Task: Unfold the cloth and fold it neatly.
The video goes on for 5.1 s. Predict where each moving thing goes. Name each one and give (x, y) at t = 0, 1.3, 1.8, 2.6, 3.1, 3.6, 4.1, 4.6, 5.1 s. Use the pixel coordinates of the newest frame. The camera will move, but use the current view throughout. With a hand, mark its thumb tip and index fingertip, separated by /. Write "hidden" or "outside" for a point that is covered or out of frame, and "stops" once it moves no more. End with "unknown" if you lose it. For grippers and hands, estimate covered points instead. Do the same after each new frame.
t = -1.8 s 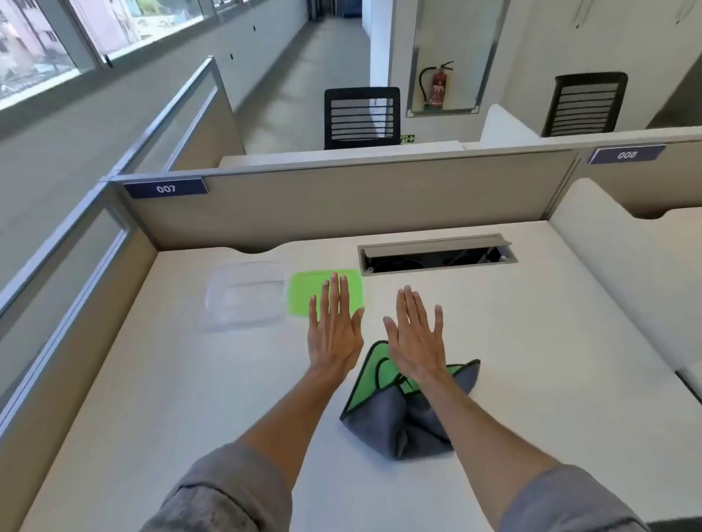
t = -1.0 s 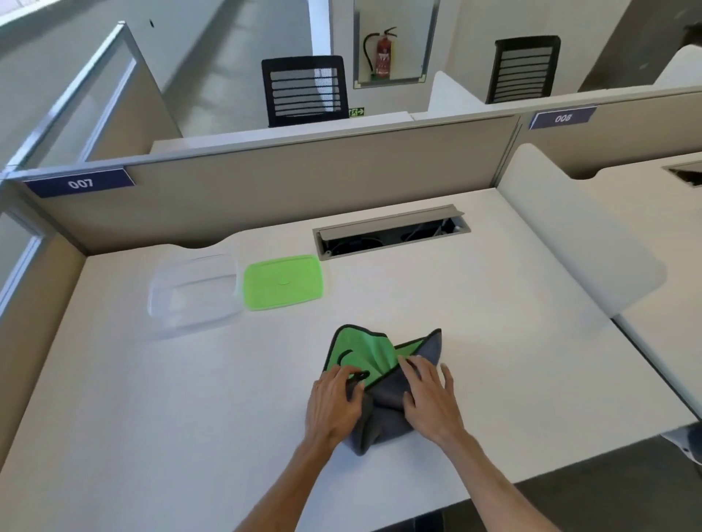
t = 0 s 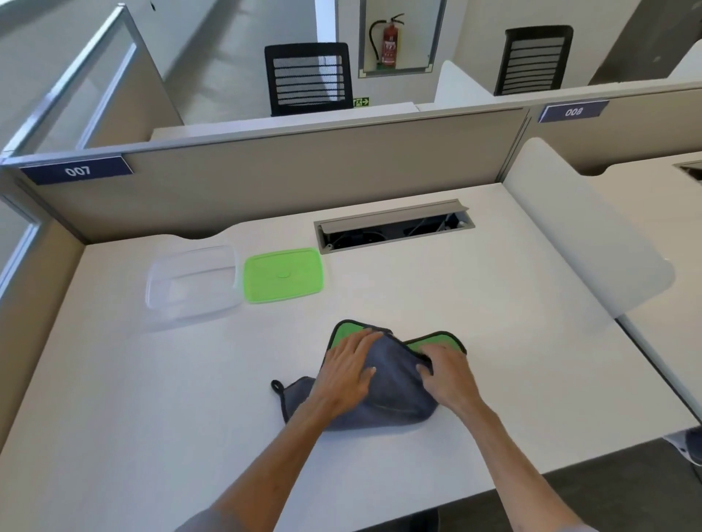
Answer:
green and gray cloth: (382, 381) (361, 319) (377, 228) (368, 391) (371, 387) (370, 365) (366, 343) (357, 330) (353, 331)
left hand: (371, 370)/(380, 332) (256, 261)/(252, 260) (267, 189)/(269, 195) (322, 492)/(332, 479) (327, 499)/(331, 453) (316, 436)/(321, 412) (296, 343)/(301, 340) (291, 312)/(290, 313) (287, 315)/(284, 309)
right hand: (422, 366)/(415, 354) (476, 225)/(472, 221) (502, 171)/(494, 161) (476, 450)/(464, 445) (456, 473)/(429, 439) (454, 395)/(445, 388) (431, 316)/(423, 309) (418, 296)/(408, 291) (413, 302)/(411, 289)

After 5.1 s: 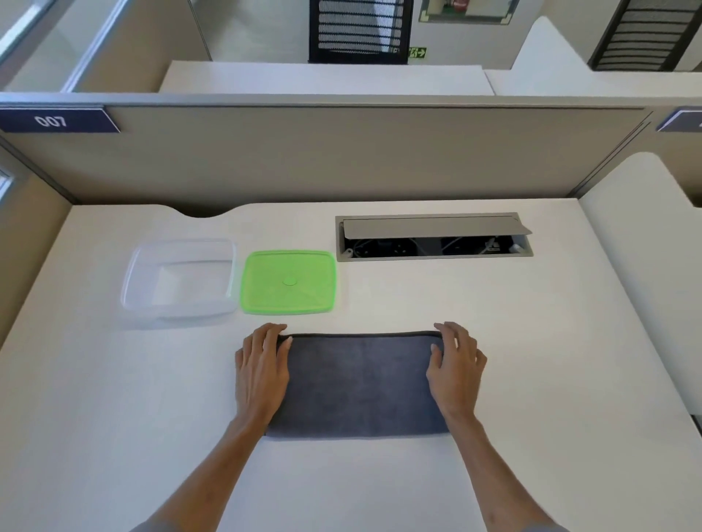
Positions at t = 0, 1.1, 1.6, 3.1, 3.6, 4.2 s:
green and gray cloth: (359, 385) (362, 388) (338, 392) (306, 387) (303, 401) (302, 405)
left hand: (284, 342)/(282, 332) (348, 434)/(356, 404) (349, 408)/(359, 394) (315, 352)/(322, 324) (308, 362)/(302, 334) (279, 375)/(266, 359)
right hand: (439, 351)/(439, 332) (445, 411)/(475, 416) (388, 407)/(398, 402) (300, 427)/(317, 386) (330, 424)/(351, 429) (338, 404)/(346, 397)

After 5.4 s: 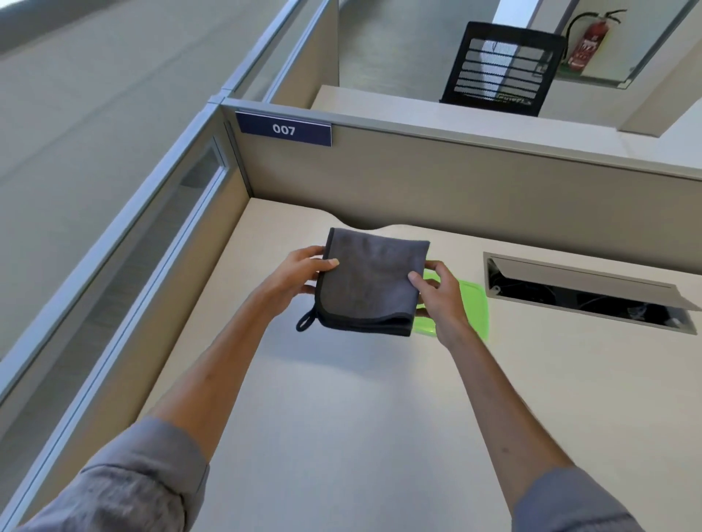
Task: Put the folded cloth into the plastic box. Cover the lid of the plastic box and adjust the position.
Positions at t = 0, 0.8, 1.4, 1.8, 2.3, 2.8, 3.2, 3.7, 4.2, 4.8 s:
green and gray cloth: (371, 281) (361, 266) (357, 273) (356, 278) (357, 281) (357, 282) (357, 280) (359, 279) (355, 273) (353, 279)
green plastic lid: (458, 308) (458, 308) (458, 308) (458, 308) (458, 308) (458, 308) (458, 308) (458, 308) (444, 305) (451, 333)
left hand: (335, 258)/(336, 253) (326, 261)/(322, 251) (320, 245)/(311, 246) (344, 253)/(346, 232) (332, 264)/(341, 252) (325, 269)/(335, 259) (331, 272)/(338, 265) (333, 272)/(338, 264) (356, 290)/(368, 280) (381, 342)/(418, 328)
right hand: (411, 276)/(415, 270) (394, 285)/(399, 275) (391, 286)/(400, 276) (382, 270)/(385, 247) (395, 281)/(386, 260) (397, 282)/(385, 260) (394, 294)/(383, 271) (404, 286)/(388, 262) (424, 340)/(422, 327) (435, 365)/(436, 354)

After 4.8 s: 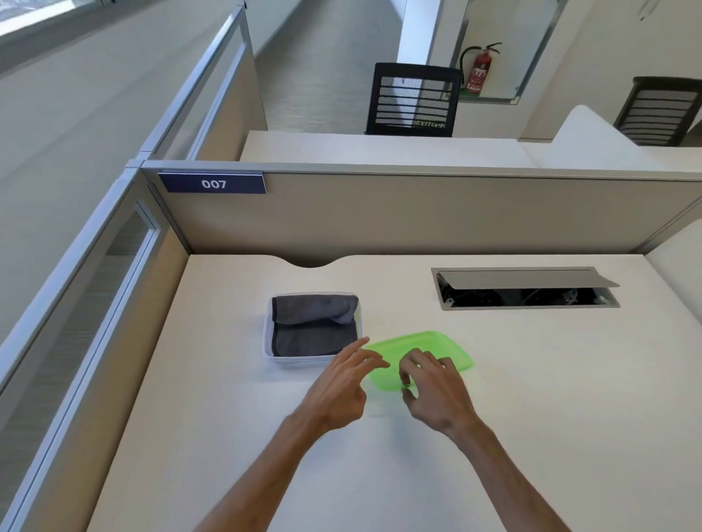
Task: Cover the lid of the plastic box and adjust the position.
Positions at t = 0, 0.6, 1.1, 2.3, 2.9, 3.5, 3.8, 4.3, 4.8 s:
green plastic lid: (417, 356) (359, 340) (313, 319) (315, 327) (319, 328) stops
clear plastic box: (314, 330) (314, 330) (314, 330) (314, 330) (314, 330) (314, 330) (314, 330) (313, 339) (314, 345)
left hand: (351, 383)/(385, 360) (309, 342)/(314, 330) (270, 311)/(265, 296) (267, 296)/(265, 306) (269, 300)/(271, 301) (274, 296)/(274, 307) (274, 296)/(274, 306) (274, 299)/(276, 310) (272, 355)/(270, 356)
right hand: (409, 393)/(407, 383) (391, 314)/(401, 281) (360, 330)/(362, 325) (356, 328)/(367, 337) (357, 292)/(361, 303) (356, 300)/(361, 309) (356, 296)/(361, 307) (360, 299)/(362, 308) (369, 355)/(369, 353)

